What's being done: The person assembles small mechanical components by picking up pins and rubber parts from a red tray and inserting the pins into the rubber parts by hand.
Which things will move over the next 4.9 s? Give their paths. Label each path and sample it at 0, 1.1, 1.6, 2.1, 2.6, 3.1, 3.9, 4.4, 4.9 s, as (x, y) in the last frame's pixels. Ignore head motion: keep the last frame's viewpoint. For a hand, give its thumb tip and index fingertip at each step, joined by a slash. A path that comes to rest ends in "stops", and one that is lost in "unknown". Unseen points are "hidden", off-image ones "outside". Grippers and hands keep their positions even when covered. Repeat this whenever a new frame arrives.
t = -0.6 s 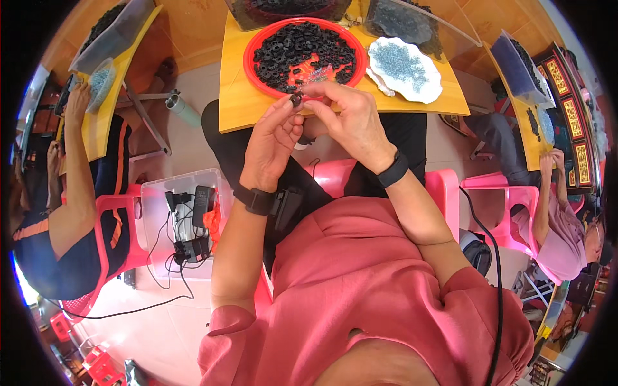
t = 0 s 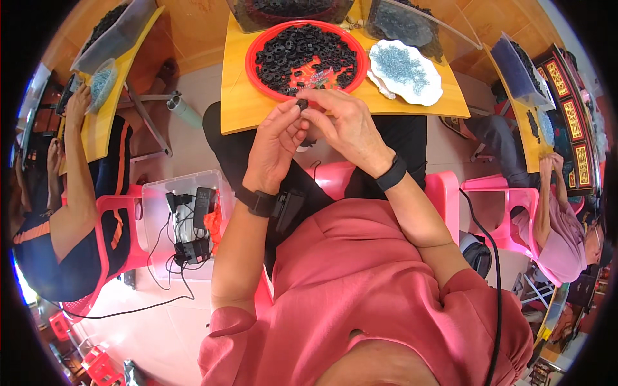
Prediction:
small black rubber ring: hidden hidden (304, 83) (304, 96) (307, 103) stops
right hand: (311, 112)/(307, 98) (302, 73)/(299, 70) (308, 83)/(302, 76) (313, 97)/(307, 91) (316, 103)/(313, 101) (319, 106)/(314, 113) (320, 110)/(316, 119) (323, 113)/(326, 120) (311, 120)/(312, 102)

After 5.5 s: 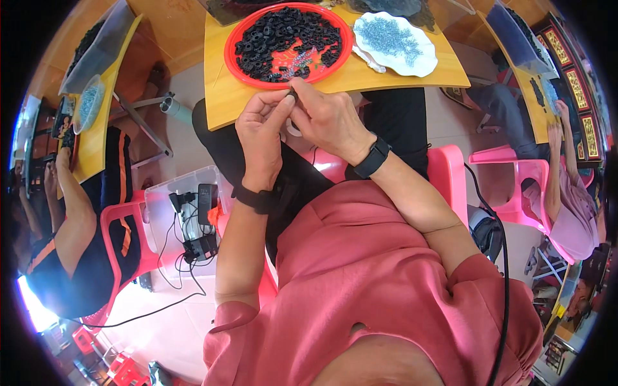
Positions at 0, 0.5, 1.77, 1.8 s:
left hand: (286, 100)/(287, 95) (287, 95)/(287, 86) (268, 93)/(284, 91) (269, 92)/(285, 91)
right hand: (294, 107)/(292, 86) (298, 100)/(295, 66) outside outside

